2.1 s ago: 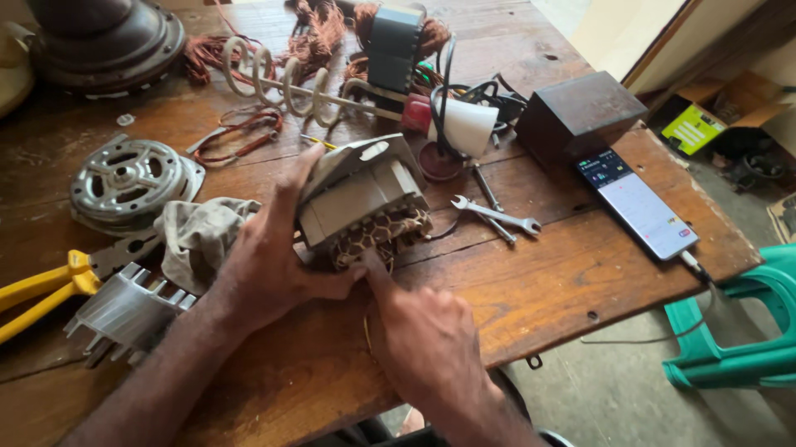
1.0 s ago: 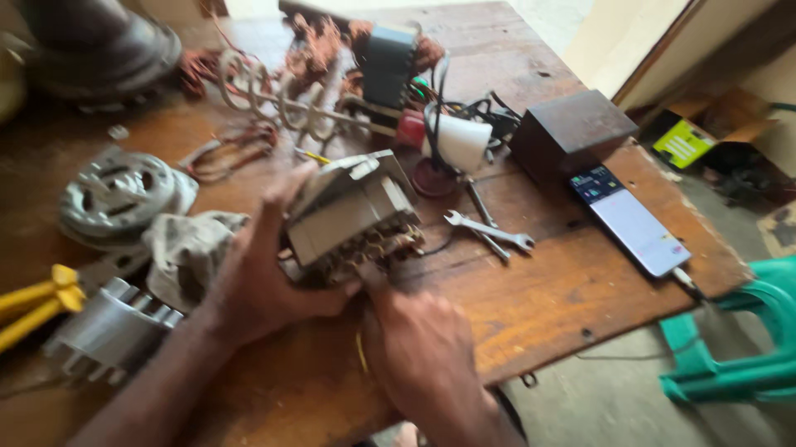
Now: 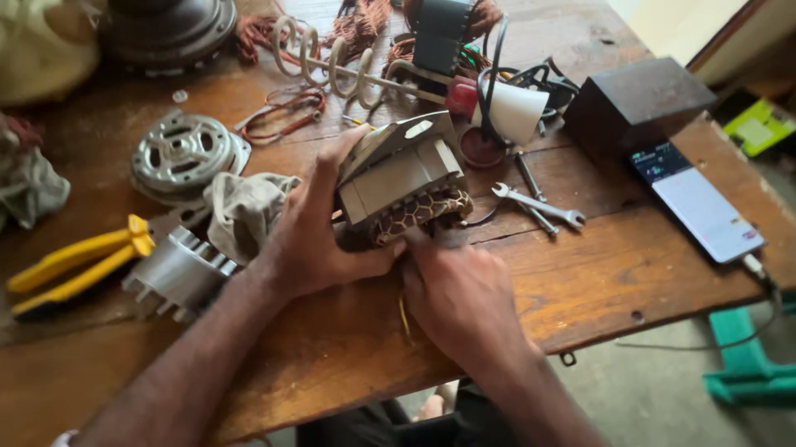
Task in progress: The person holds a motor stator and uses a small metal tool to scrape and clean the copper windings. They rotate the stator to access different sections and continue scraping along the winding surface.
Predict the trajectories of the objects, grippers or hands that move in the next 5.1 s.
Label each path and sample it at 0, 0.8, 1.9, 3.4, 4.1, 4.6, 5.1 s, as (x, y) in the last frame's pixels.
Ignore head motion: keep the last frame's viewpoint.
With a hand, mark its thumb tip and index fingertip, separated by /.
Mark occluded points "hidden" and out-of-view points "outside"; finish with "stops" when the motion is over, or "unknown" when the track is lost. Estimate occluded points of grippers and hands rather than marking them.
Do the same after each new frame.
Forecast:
small dark scraper piece: hidden (398, 216) (439, 239) (441, 235) (443, 243) (446, 233) (450, 237)
left hand: (396, 249)/(358, 128) (389, 231)/(349, 116) (394, 245)/(340, 119) (390, 253)/(350, 123) stops
right hand: (407, 265)/(406, 245) (425, 273)/(414, 223) (447, 250)/(442, 235) (450, 248)/(454, 238) (444, 268)/(461, 274) (450, 252)/(457, 252) (446, 250)/(466, 229)

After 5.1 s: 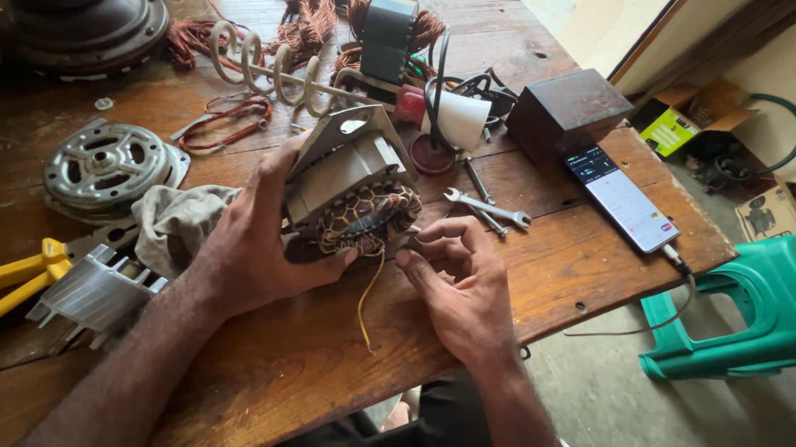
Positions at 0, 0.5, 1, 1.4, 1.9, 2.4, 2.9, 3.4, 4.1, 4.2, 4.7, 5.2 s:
small dark scraper piece: (407, 243) (409, 239) (409, 239) (403, 238) (404, 242) (404, 233) (401, 232) (373, 225) hidden hidden hidden hidden
right hand: (403, 257)/(421, 235) (410, 250)/(428, 237) (413, 255)/(419, 223) (410, 258)/(410, 236) (412, 258)/(416, 239) (419, 254)/(420, 232) (413, 252)/(417, 226) (387, 247)/(388, 218) (367, 243)/(369, 223) (366, 243)/(368, 224) (371, 266)/(368, 244) (364, 255)/(356, 229)

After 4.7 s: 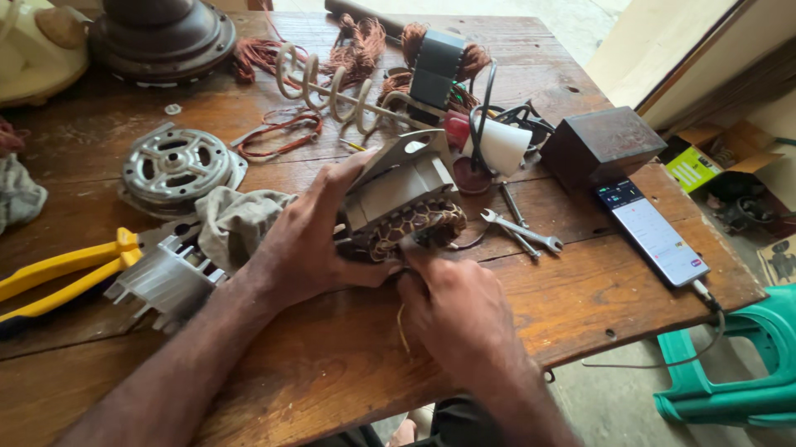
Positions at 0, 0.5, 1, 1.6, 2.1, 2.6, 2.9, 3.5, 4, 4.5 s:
left hand: (390, 278)/(366, 153) (389, 274)/(363, 157) (388, 275)/(362, 154) (392, 271)/(365, 157) (393, 265)/(361, 155) (387, 274)/(358, 156) (385, 274)/(354, 157) (392, 262)/(359, 157) (398, 259)/(361, 155) (391, 258)/(361, 157)
right hand: (409, 280)/(406, 259) (406, 269)/(399, 244) (416, 286)/(410, 244) (404, 276)/(391, 240) (401, 282)/(393, 249) (397, 296)/(393, 247) (397, 294)/(391, 224) (396, 279)/(395, 256) (403, 292)/(393, 247) (397, 269)/(392, 257)

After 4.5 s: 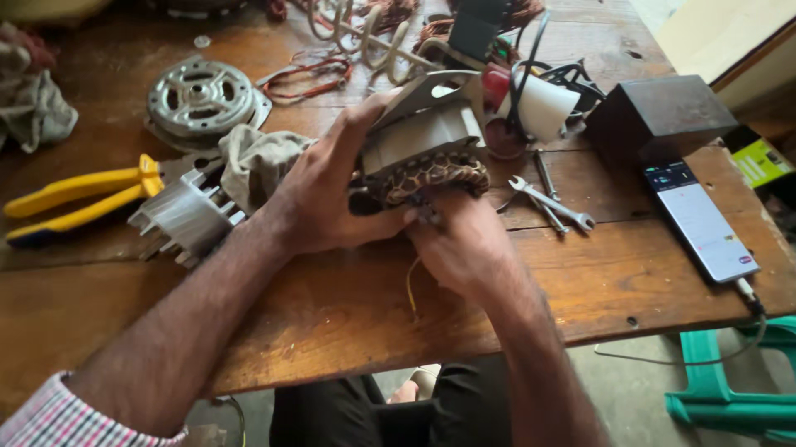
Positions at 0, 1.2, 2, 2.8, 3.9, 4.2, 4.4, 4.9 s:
left hand: (406, 214)/(384, 99) (394, 210)/(370, 100) (402, 210)/(376, 99) (399, 207)/(368, 95) (400, 211)/(371, 98) (404, 213)/(375, 99) (405, 212)/(376, 101) (411, 213)/(384, 104)
right hand: (412, 227)/(408, 215) (407, 239)/(405, 164) (387, 254)/(385, 194) (385, 249)/(380, 234) (404, 239)/(402, 212) (439, 244)/(440, 224) (465, 272)/(473, 219) (686, 305)/(710, 273)

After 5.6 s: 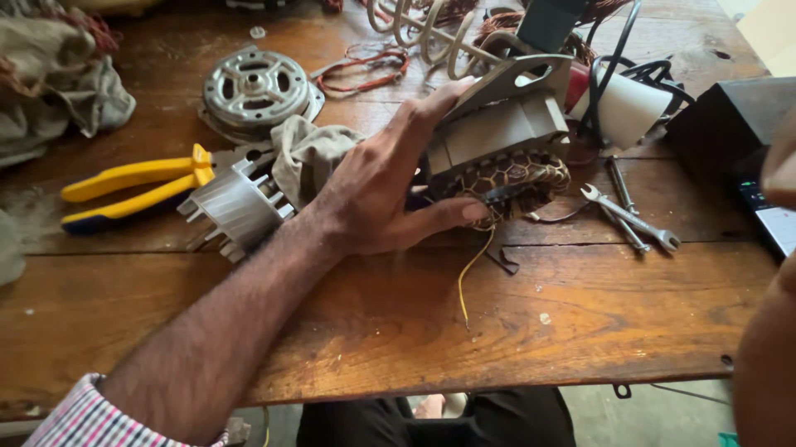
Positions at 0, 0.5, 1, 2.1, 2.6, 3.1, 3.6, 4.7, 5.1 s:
motor stator with metal bracket: (498, 139) (498, 141) (495, 141) (491, 146) (487, 153) (489, 148) stops
left hand: (475, 215)/(445, 94) (473, 211)/(446, 97) (471, 210)/(445, 98) (464, 218)/(446, 98) (463, 219)/(444, 97) (465, 219)/(448, 96) (467, 221)/(453, 93) (467, 222)/(451, 90) (466, 238)/(451, 89)
right hand: (738, 130)/(760, 106) (723, 154)/(742, 131) (681, 167)/(696, 147) (784, 137)/outside (772, 192)/(789, 177) (785, 226)/outside (742, 265)/(760, 246) (499, 267)/(515, 243) (506, 269)/(526, 263)

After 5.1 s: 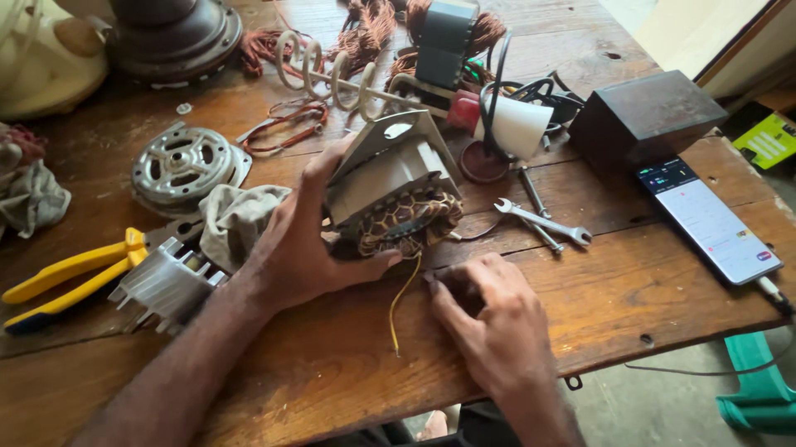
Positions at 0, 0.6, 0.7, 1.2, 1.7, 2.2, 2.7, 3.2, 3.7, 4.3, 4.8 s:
motor stator with metal bracket: (394, 184) (420, 174) (429, 176) (422, 174) (414, 181) (431, 184) (427, 181) (431, 223) (447, 257) (429, 227) (451, 188)
small dark scraper piece: (438, 279) (433, 324) (433, 324) (433, 324) hidden hidden hidden hidden hidden hidden hidden
left hand: (391, 267)/(346, 141) (463, 227)/(416, 81) (469, 229)/(462, 97) (471, 225)/(437, 166) (423, 141)/(392, 118) (441, 167)/(387, 136) (441, 195)/(353, 94) (442, 290)/(373, 206) (462, 312)/(412, 243) (456, 279)/(397, 190) (472, 249)/(413, 157)
right hand: (436, 287)/(456, 278) (462, 272)/(468, 278) (459, 272)/(465, 275) (477, 267)/(484, 243) (504, 252)/(548, 225) (459, 236)/(502, 181) (466, 248)/(494, 188) (478, 253)/(499, 206) (561, 285)/(574, 237) (578, 301)/(586, 284) (498, 299)/(511, 268)

